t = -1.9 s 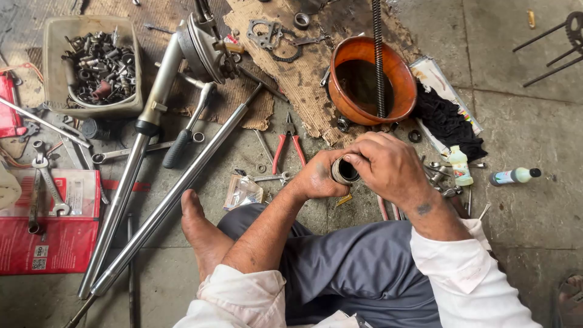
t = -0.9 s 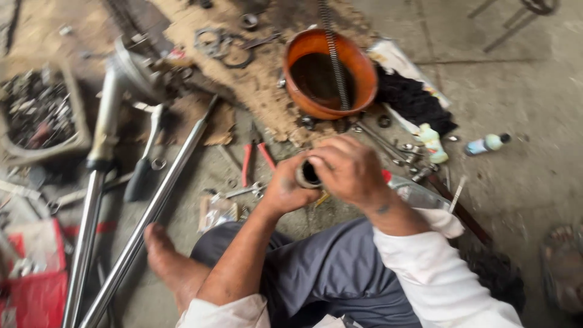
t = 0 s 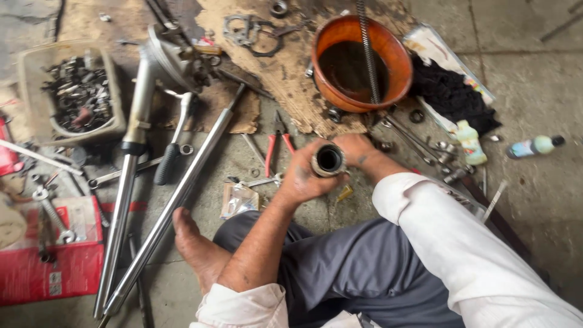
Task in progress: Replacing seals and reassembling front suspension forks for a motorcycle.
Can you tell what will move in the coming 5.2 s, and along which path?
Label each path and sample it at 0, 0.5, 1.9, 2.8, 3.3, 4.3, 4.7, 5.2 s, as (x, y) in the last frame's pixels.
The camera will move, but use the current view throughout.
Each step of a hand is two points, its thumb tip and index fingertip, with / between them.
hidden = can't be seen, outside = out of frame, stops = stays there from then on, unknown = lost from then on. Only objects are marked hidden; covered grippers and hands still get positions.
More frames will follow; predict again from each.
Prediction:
left hand: (345, 178)/(337, 154) (350, 188)/(335, 152) (343, 189)/(339, 155) (347, 189)/(343, 150) (333, 178)/(323, 135) (322, 169)/(323, 140) (326, 164)/(324, 139) (343, 169)/(327, 136)
right hand: (333, 157)/(337, 154) (319, 156)/(319, 144) (338, 177)/(334, 170) (340, 163)/(339, 157) (339, 168)/(340, 139) (333, 163)/(333, 139) (339, 164)/(343, 125) (356, 146)/(350, 145)

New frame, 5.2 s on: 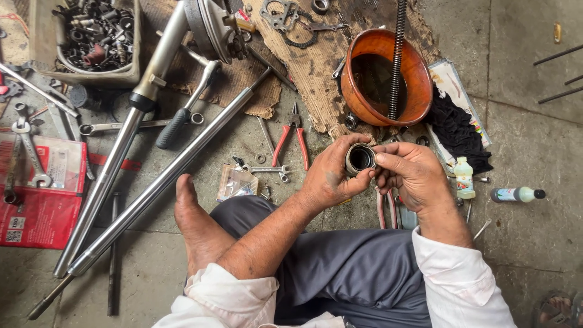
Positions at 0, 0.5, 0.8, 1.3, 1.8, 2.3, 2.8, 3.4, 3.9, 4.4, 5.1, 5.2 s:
silver fork outer tube: (360, 159) (366, 162) (360, 150) (358, 154) (359, 152) (358, 152) (363, 151) (360, 154) (371, 161) (366, 148) (364, 139) (366, 139)
left hand: (374, 174)/(364, 138) (384, 186)/(368, 142) (373, 175)/(356, 129) (375, 177)/(352, 135) (372, 174)/(352, 134) (374, 177)/(366, 135) (373, 177)/(373, 129) (375, 185)/(360, 132) (379, 181)/(371, 139) (360, 167)/(364, 123) (370, 157)/(361, 115) (372, 159)/(362, 113)
right hand: (384, 155)/(376, 152) (379, 158)/(375, 150) (379, 142)/(379, 132) (378, 157)/(367, 145) (378, 157)/(368, 142) (373, 155)/(367, 140) (373, 157)/(366, 140) (377, 164)/(384, 135) (396, 147)/(395, 136) (389, 152)/(389, 135) (389, 148)/(389, 119) (389, 150)/(389, 119)

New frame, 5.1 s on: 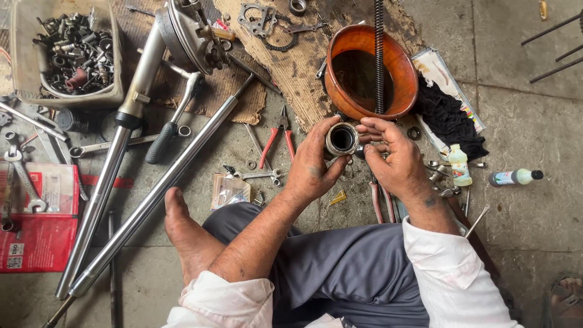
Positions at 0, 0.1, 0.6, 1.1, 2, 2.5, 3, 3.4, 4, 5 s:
silver fork outer tube: (342, 140) (343, 140) (350, 144) (348, 142) (335, 199) stops
black rubber dust seal cap: hidden hidden hidden hidden (371, 182) (371, 182) (371, 182) (371, 182) (346, 166) (362, 274)
teal cloth rag: hidden hidden hidden hidden hidden hidden hidden hidden (418, 296) outside
left hand: (350, 158)/(336, 117) (352, 159)/(336, 116) (350, 166)/(337, 117) (351, 162)/(333, 113) (452, 256)/(458, 222) outside outside (366, 250)/(364, 238) (349, 180)/(348, 167) (346, 282)/(366, 245)
right hand: (368, 147)/(365, 119) (369, 149)/(365, 119) (360, 164)/(360, 117) (349, 164)/(365, 106) (554, 97)/(509, 95) outside unknown

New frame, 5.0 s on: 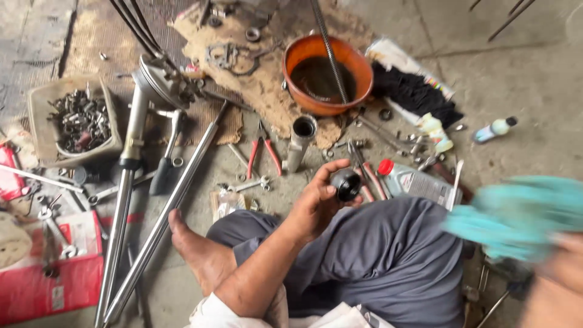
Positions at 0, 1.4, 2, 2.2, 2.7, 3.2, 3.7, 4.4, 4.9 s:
black rubber dust seal cap: (345, 184) (381, 169) (380, 169) (383, 173) (379, 176) (374, 166) (385, 163) (381, 170) (388, 167)
teal cloth rag: (519, 217) (374, 221) (334, 183) (376, 210) (388, 213) (415, 148) (391, 178) (383, 191) (378, 172)
left hand: (331, 190)/(346, 164) (386, 182)/(387, 148) (368, 173)/(373, 141) (380, 171)/(369, 136) (392, 187)/(382, 136) (389, 182)/(373, 146) (392, 183)/(377, 153) (373, 161)/(373, 174) (389, 169)/(380, 170)
right hand: (567, 217)/(546, 197) (395, 197)/(378, 185) (382, 187)/(383, 180) (382, 200)/(372, 190) (402, 197)/(389, 180) (436, 172)/(424, 159) (413, 173)/(400, 164) (390, 185)/(397, 179) (400, 181)/(400, 174)

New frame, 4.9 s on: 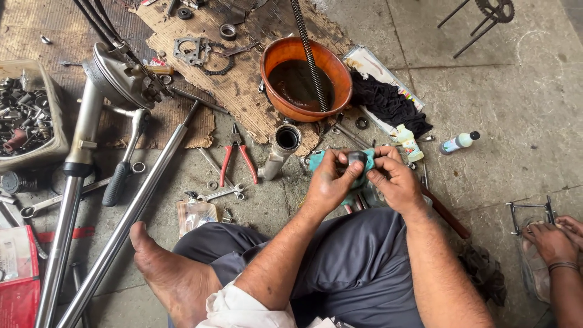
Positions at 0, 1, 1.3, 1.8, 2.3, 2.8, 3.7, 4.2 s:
black rubber dust seal cap: (356, 161) (352, 159) (352, 157) (361, 162) (371, 163) (360, 179) (362, 179) (364, 183)
teal cloth rag: (346, 166) (380, 164) (366, 178) (345, 157) (368, 185) (317, 209) (319, 192) (323, 190)
left hand: (358, 163)/(348, 164) (342, 151)/(348, 162) (346, 151)/(350, 158) (361, 165)/(353, 164) (377, 189)/(364, 150) (388, 190)/(355, 139) (388, 187)/(355, 144) (385, 205)/(363, 142)
right hand: (366, 174)/(366, 168) (405, 156)/(395, 139) (389, 154)/(380, 147) (362, 167)/(363, 165) (378, 160)/(372, 153) (367, 177)/(360, 172) (362, 176)/(364, 165) (368, 183)/(360, 174)

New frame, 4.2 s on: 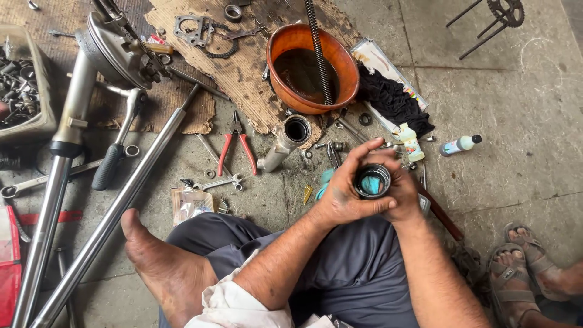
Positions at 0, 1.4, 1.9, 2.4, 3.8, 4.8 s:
black rubber dust seal cap: (373, 181) hidden hidden hidden (349, 162) (335, 166)
teal cloth rag: (328, 185) (358, 173) (369, 164) (380, 154) (323, 176) (335, 194)
left hand: (394, 206)/(377, 140) (417, 209)/(389, 157) outside outside (151, 17)/(130, 1) (355, 185)/(331, 146)
right hand: (375, 181)/(366, 171) (379, 151)/(369, 147) unknown

